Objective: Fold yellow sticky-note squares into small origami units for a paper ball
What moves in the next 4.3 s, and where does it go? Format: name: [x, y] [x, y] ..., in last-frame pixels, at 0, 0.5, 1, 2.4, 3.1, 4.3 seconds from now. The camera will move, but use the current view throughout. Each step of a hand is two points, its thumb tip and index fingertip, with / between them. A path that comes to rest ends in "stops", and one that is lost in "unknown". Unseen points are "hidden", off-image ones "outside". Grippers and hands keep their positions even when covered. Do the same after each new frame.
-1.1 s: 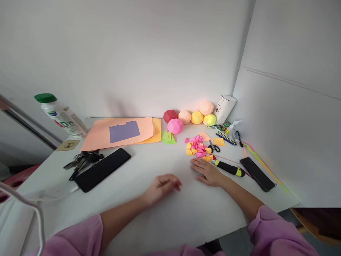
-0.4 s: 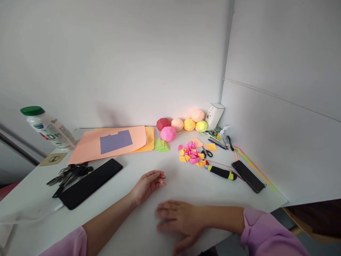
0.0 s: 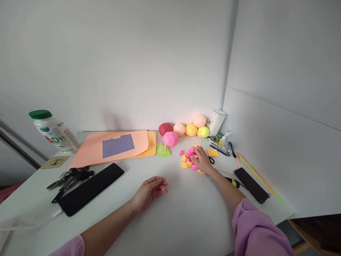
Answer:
pile of pink and orange origami units: [190, 159] [174, 179] [175, 181] [175, 181] [168, 185] [150, 176]
black and yellow utility knife: [232, 183] [232, 183] [232, 183] [232, 183] [232, 183] [220, 171]
pink origami unit: [182, 153] [182, 153] [172, 150] hidden hidden hidden
left hand: [163, 178]/[165, 180] [157, 177]/[159, 175] [159, 177]/[159, 168] [170, 201]/[173, 177] [150, 175]/[150, 168] [168, 206]/[175, 195]
right hand: [191, 155]/[193, 147] [174, 170]/[171, 162] [170, 153]/[171, 147] [187, 170]/[192, 163] [179, 216]/[177, 176] [216, 173]/[216, 169]

